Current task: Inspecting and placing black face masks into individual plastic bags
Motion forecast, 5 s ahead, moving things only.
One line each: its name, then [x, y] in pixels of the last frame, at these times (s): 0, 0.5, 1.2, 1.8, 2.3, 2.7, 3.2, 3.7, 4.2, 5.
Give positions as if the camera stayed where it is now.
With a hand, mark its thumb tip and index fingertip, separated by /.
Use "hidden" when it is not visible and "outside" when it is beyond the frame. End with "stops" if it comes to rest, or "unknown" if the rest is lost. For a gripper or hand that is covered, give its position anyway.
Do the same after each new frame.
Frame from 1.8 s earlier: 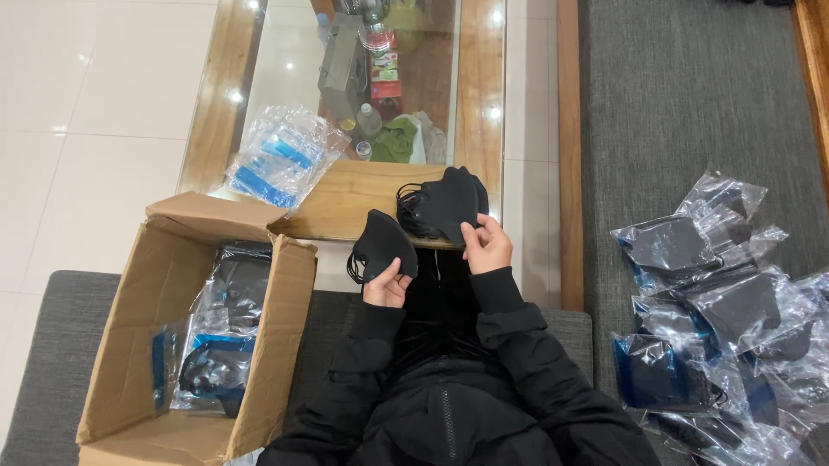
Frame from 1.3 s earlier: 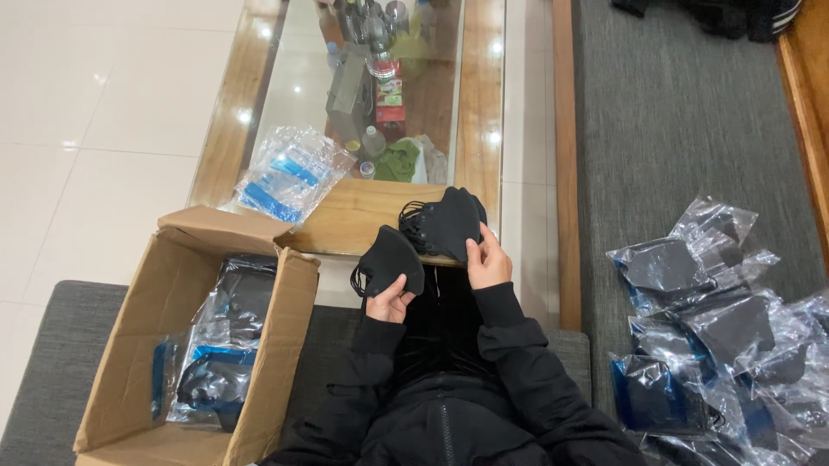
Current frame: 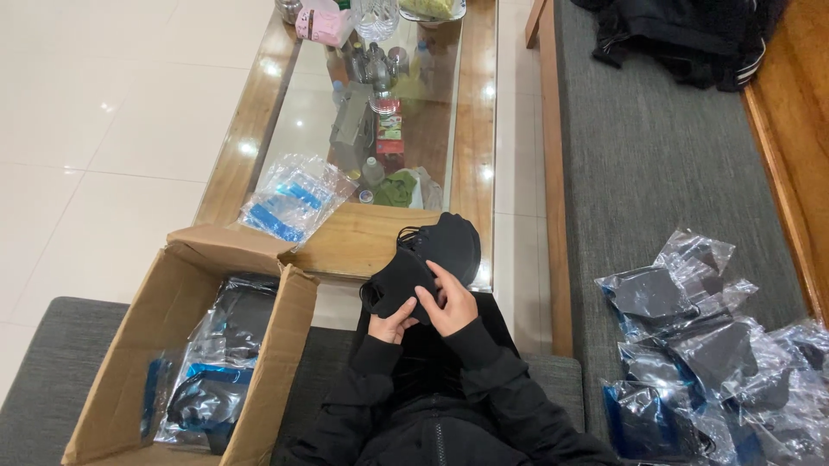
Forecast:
black face mask: hidden hidden hidden [402, 276] [438, 245] [446, 246] stops
left hand: [417, 298]/[402, 285] [419, 302]/[408, 296] [430, 307]/[421, 304] [410, 291]/[402, 286] [404, 296]/[399, 298] [404, 298]/[396, 300] [405, 301]/[400, 293] [412, 299]/[402, 283] [417, 299]/[409, 289] [418, 298]/[412, 293]
right hand: [419, 290]/[429, 262] [426, 288]/[430, 261] [429, 279]/[426, 269] [416, 293]/[418, 287] [460, 263]/[462, 258] [466, 262]/[473, 255] [463, 262]/[469, 248] [450, 264]/[449, 254] [426, 287]/[429, 260] [422, 284]/[419, 274]

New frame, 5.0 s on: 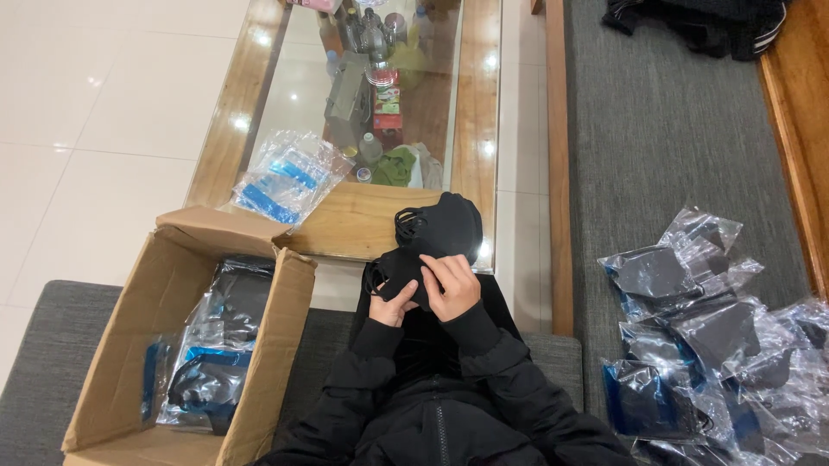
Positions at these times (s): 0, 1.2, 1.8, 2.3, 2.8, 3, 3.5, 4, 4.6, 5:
black face mask: hidden hidden hidden hidden hidden hidden hidden [402, 263] [412, 254] [443, 230]
left hand: [418, 280]/[412, 276] [400, 274]/[395, 273] [404, 276]/[399, 269] [408, 276]/[401, 273] [413, 277]/[405, 273] [416, 278]/[408, 274] [419, 281]/[410, 279] [411, 276]/[405, 274] [421, 285]/[410, 277] [407, 277]/[399, 282]
right hand: [423, 267]/[420, 256] [460, 240]/[461, 238] [452, 246]/[467, 217] [451, 251]/[456, 230] [445, 252]/[450, 231] [427, 271]/[434, 242] [432, 266]/[427, 250] [417, 280]/[418, 271] [428, 267]/[421, 261] [464, 248]/[466, 244]

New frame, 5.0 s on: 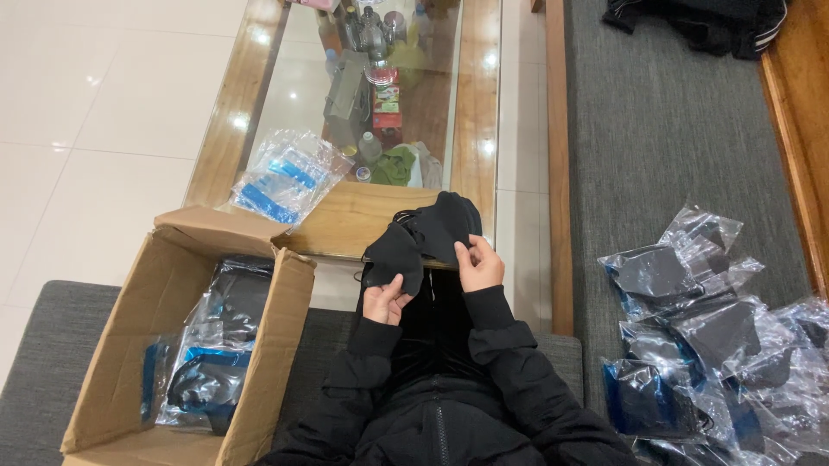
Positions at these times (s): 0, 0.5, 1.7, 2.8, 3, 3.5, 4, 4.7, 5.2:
small bunch of black face masks: [392, 261] [389, 266] [398, 265] [401, 259] [397, 270] [417, 235] [446, 220] hidden hidden
left hand: [404, 273]/[396, 279] [393, 283]/[386, 290] [402, 283]/[400, 277] [413, 280]/[408, 279] [413, 278]/[406, 280] [405, 276]/[406, 270] [390, 276]/[389, 268] [426, 237]/[410, 200] [436, 244]/[420, 210]
right hand: [461, 245]/[464, 241] [463, 241]/[471, 233] [464, 241]/[472, 227] [415, 280]/[417, 269] [422, 276]/[421, 268] [441, 245]/[444, 240] [461, 239]/[479, 223] [446, 246]/[477, 220] [448, 244]/[478, 202]

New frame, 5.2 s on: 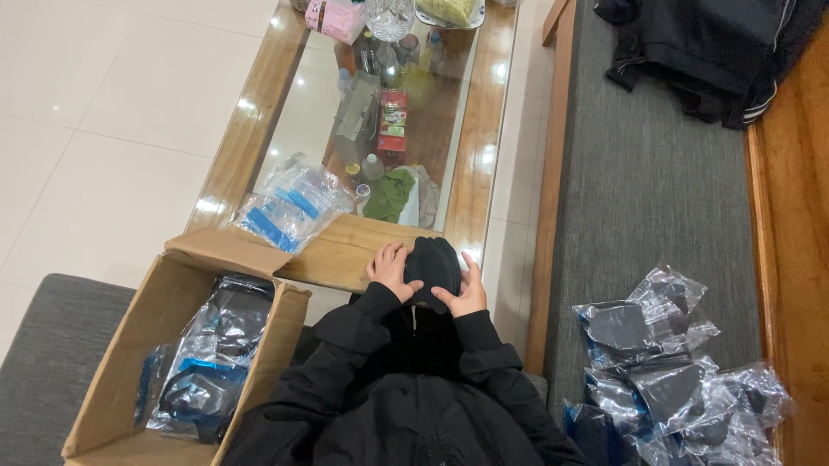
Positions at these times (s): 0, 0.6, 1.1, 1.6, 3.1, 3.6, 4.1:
left hand: [424, 286]/[413, 252] [426, 291]/[437, 254] [417, 289]/[425, 258] [418, 285]/[435, 261] [418, 290]/[433, 263] [413, 293]/[434, 263] [422, 281]/[397, 240]
right hand: [434, 291]/[467, 253] [429, 289]/[439, 265] [427, 293]/[437, 266] [427, 288]/[443, 257] [429, 291]/[438, 267] stops

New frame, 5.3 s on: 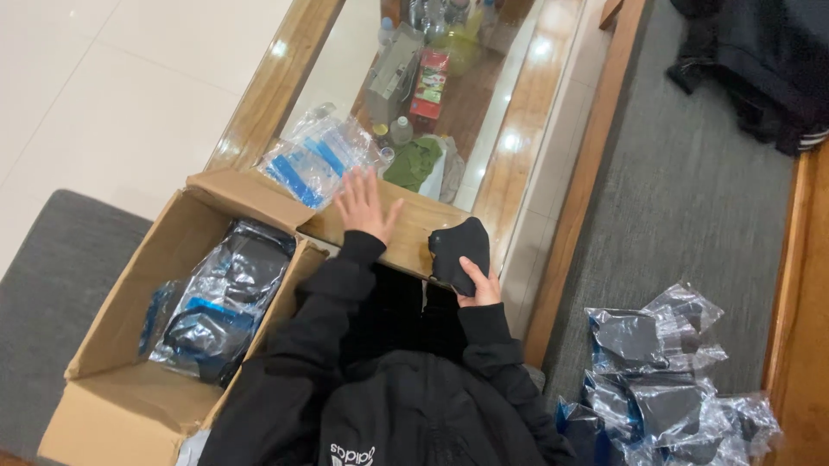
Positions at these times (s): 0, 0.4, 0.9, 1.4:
stack of black face masks: [460, 254] [457, 257] [489, 255] [480, 259]
clear plastic bag with blue print: [330, 155] [342, 186] [417, 224] [419, 224]
left hand: [402, 200]/[370, 167] [403, 247]/[381, 210] [436, 276]/[432, 264] [440, 250]/[438, 249]
right hand: [457, 253]/[470, 255] [454, 256]/[466, 257] [485, 255]/[502, 254] [480, 265]/[499, 255]

